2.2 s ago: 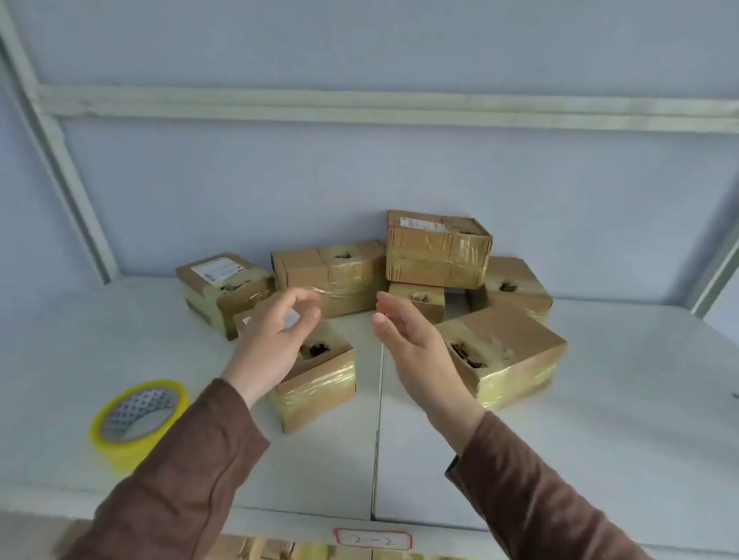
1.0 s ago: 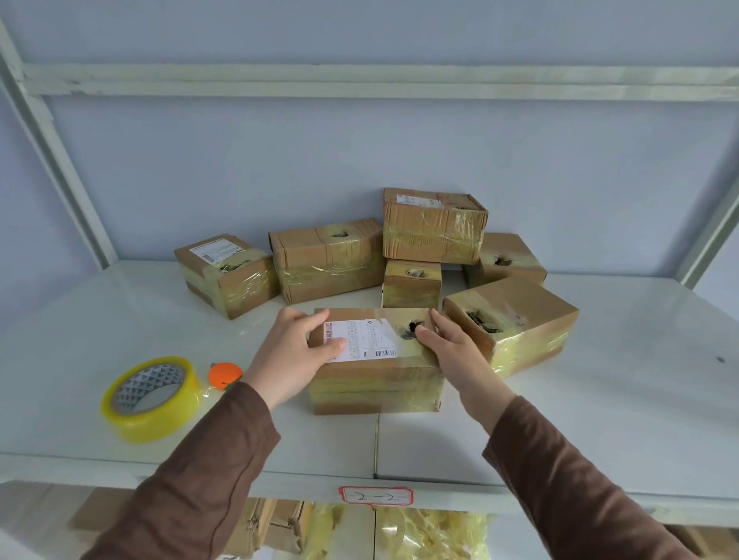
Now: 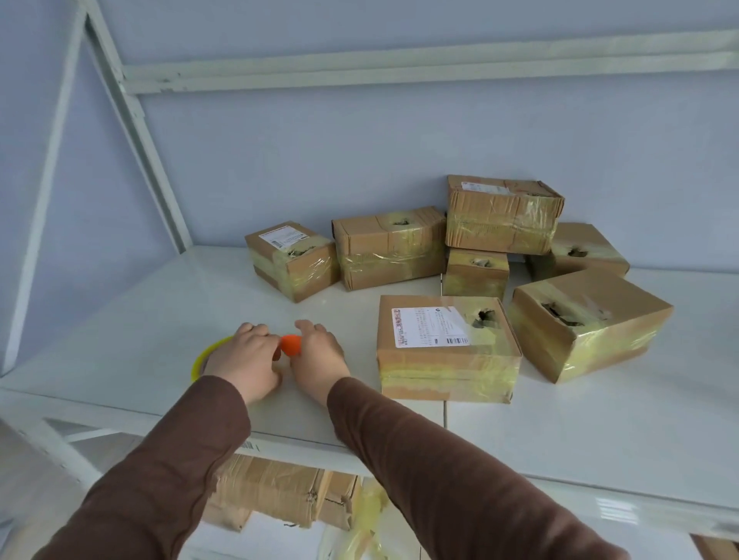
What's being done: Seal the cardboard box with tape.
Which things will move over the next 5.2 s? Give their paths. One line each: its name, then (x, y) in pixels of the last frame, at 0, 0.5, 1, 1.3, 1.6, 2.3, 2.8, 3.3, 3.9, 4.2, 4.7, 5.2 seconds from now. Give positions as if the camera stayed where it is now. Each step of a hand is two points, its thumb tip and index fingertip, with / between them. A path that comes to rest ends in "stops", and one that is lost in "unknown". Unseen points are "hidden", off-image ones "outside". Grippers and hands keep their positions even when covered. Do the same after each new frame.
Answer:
yellow tape roll: (219, 363) (235, 373) (192, 422) hidden hidden outside hidden (671, 515) (592, 470) (588, 469) (584, 471) (587, 479)
orange carrot-shaped cutter: (290, 345) (313, 338) (328, 346) (419, 344) (563, 376) (725, 411) (640, 423) (574, 393) (553, 386) (554, 385) (554, 380) (561, 381)
left hand: (273, 365)/(276, 357) (268, 343)/(271, 345) (309, 282)/(302, 278) (368, 281)/(374, 248) (505, 306)/(501, 296) (562, 290)/(552, 294) (486, 257)/(481, 256) (478, 276)/(473, 278) (466, 297)/(458, 291) (494, 339)/(490, 297) (501, 341)/(464, 322) (514, 333)/(463, 327)
right hand: (300, 352)/(299, 329) (299, 334)/(306, 324) (300, 339)/(307, 351) (377, 327)/(398, 351) (499, 351)/(503, 368) (630, 387)/(606, 363) (570, 393)/(540, 386) (527, 379)/(512, 374) (516, 380)/(502, 371) (514, 379)/(502, 369) (517, 376)/(503, 374) (521, 372)/(511, 379)

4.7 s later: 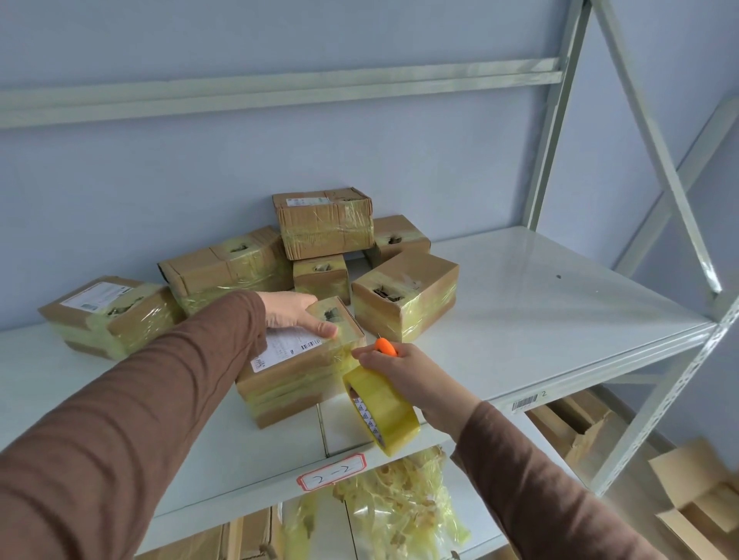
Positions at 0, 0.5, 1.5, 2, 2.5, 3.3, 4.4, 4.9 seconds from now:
cardboard box with white label: (300, 363) (304, 362) (285, 366) (282, 351) (273, 325) (261, 326) stops
yellow tape roll: (381, 409) (382, 405) (318, 290) (362, 380) (329, 413) (321, 394) (298, 403) (277, 410)
orange carrot-shaped cutter: (385, 348) (389, 345) (344, 282) (366, 346) (323, 367) (326, 314) (317, 296) (309, 304)
left hand: (342, 330)/(318, 323) (350, 320)/(317, 328) (321, 348)/(308, 294) (305, 333)/(322, 293) (272, 314)/(272, 292) (315, 345)/(321, 349) (308, 354)/(305, 357) (286, 351)/(293, 360)
right hand: (361, 354)/(352, 357) (362, 350)/(360, 359) (316, 280)/(325, 237) (349, 356)/(345, 328) (290, 367)/(328, 377) (323, 320)/(329, 312) (312, 310)/(319, 299) (300, 318)/(313, 299)

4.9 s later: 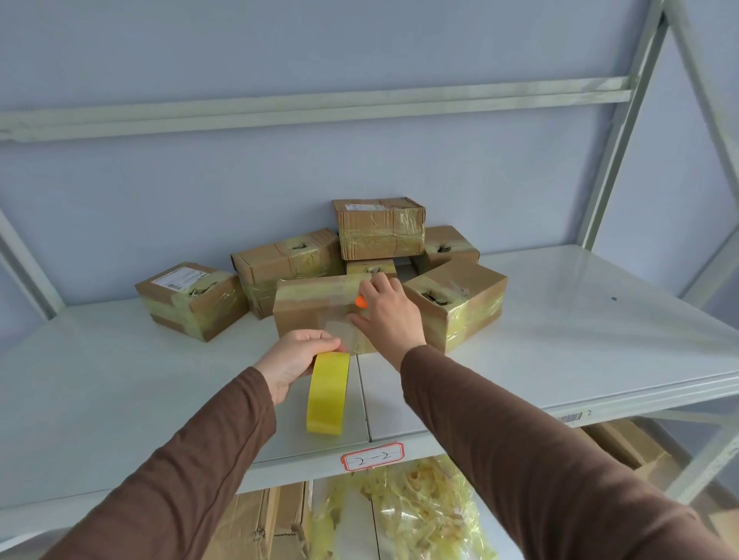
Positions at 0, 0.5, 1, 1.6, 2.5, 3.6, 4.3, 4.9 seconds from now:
cardboard box with white label: (326, 313) (326, 313) (326, 313) (339, 310) (341, 321) (318, 339) (315, 325) (313, 328)
yellow tape roll: (328, 393) (360, 351) (376, 384) (380, 384) (405, 381) (389, 368) (375, 292) (338, 269)
orange carrot-shaped cutter: (361, 301) (397, 343) (395, 345) (395, 344) (419, 342) (388, 317) (412, 269) (352, 262)
left hand: (339, 341)/(344, 350) (360, 302)/(364, 309) (360, 246)/(358, 248) (358, 266)/(350, 254) (370, 262)/(353, 276) (333, 302)/(349, 287) (344, 299)/(358, 295) (334, 323)/(321, 282)
right hand: (353, 313)/(366, 297) (380, 329)/(386, 345) (361, 337)/(360, 333) (366, 335)/(367, 334) (389, 337)/(387, 337) (367, 317)/(366, 331) (391, 254)/(379, 243) (336, 262)/(343, 228)

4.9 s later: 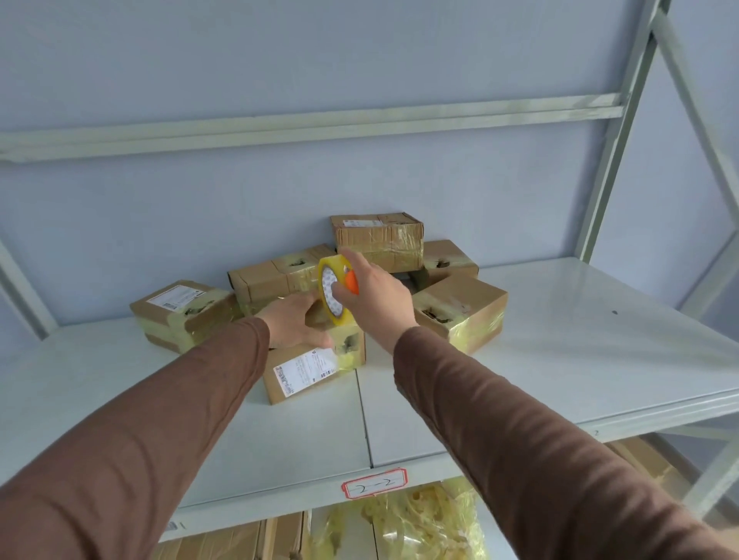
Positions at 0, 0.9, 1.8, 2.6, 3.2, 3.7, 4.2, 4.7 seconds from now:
cardboard box with white label: (312, 352) (306, 354) (306, 354) (308, 341) (306, 352) (305, 337) stops
yellow tape roll: (337, 289) (358, 342) (379, 413) (366, 358) (360, 406) (335, 411) (332, 383) (334, 405)
orange carrot-shaped cutter: (351, 282) (368, 312) (363, 366) (380, 334) (351, 362) (335, 376) (360, 325) (348, 333)
left hand: (334, 343)/(320, 301) (317, 307)/(339, 289) (327, 342)/(348, 314) (332, 322)/(345, 295) (316, 353)/(330, 296) (297, 351)/(299, 303) (329, 351)/(333, 364) (339, 357)/(342, 364)
right hand: (335, 282)/(342, 248) (332, 316)/(352, 288) (348, 378)/(355, 362) (350, 330)/(362, 310) (328, 377)/(340, 347) (292, 390)/(334, 364) (354, 331)/(359, 325) (345, 335)/(348, 328)

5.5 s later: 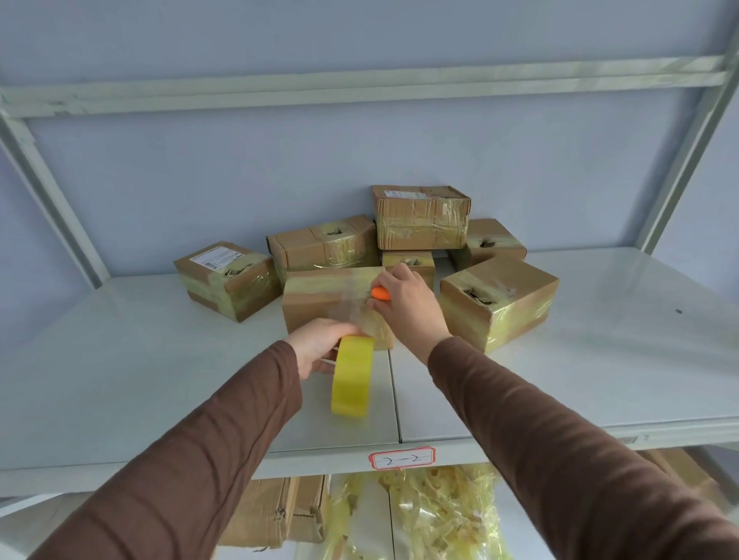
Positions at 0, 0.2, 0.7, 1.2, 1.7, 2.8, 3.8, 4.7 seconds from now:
cardboard box with white label: (336, 306) (336, 306) (336, 306) (336, 306) (336, 306) (336, 306) (367, 311) (395, 359)
yellow tape roll: (352, 376) (330, 387) (320, 394) (335, 356) (268, 366) (251, 402) (241, 388) (241, 388)
orange carrot-shaped cutter: (381, 294) (378, 295) (371, 296) (371, 352) (378, 371) (303, 382) (301, 387) (301, 387)
left hand: (367, 332)/(363, 339) (348, 343)/(347, 348) (336, 343)/(347, 352) (330, 309)/(339, 311) (299, 322)/(297, 335) (311, 396)/(299, 342) (341, 286)/(301, 267) (370, 323)/(345, 314)
right hand: (372, 298)/(379, 291) (372, 312)/(379, 292) (364, 323)/(376, 295) (352, 340)/(349, 329) (354, 367)/(357, 346) (310, 373)/(312, 360) (402, 268)/(419, 250) (409, 321)/(426, 306)

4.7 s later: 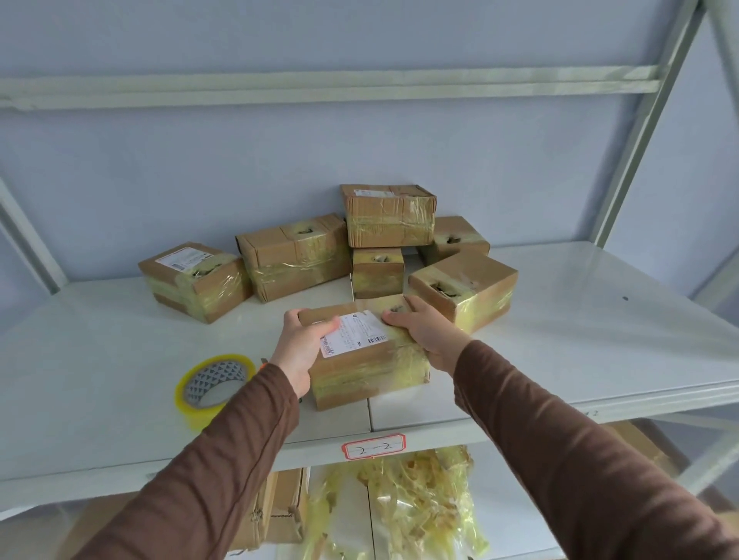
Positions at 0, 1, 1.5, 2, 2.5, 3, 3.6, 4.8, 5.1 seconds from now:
cardboard box with white label: (365, 351) (367, 352) (381, 348) (383, 328) stops
yellow tape roll: (216, 390) (216, 390) (216, 390) (216, 390) (231, 401) (245, 413) (292, 362) (432, 415) (429, 414)
orange carrot-shaped cutter: (273, 384) (273, 384) (273, 384) (273, 384) (272, 378) (279, 354) (346, 357) (452, 362) (449, 366)
left hand: (340, 317)/(315, 310) (355, 302)/(350, 289) (374, 323)/(358, 315) (325, 310)/(314, 284) (261, 387)/(255, 353) (275, 380)/(277, 374) (310, 288)/(308, 299) (359, 267)/(351, 277) (364, 243)/(362, 249)
right hand: (378, 313)/(395, 299) (382, 307)/(375, 286) (393, 299)/(398, 290) (395, 282)/(393, 252) (274, 381)/(297, 339) (251, 356)/(282, 359) (309, 345)/(318, 296) (415, 356)/(404, 354) (409, 359)/(401, 354)

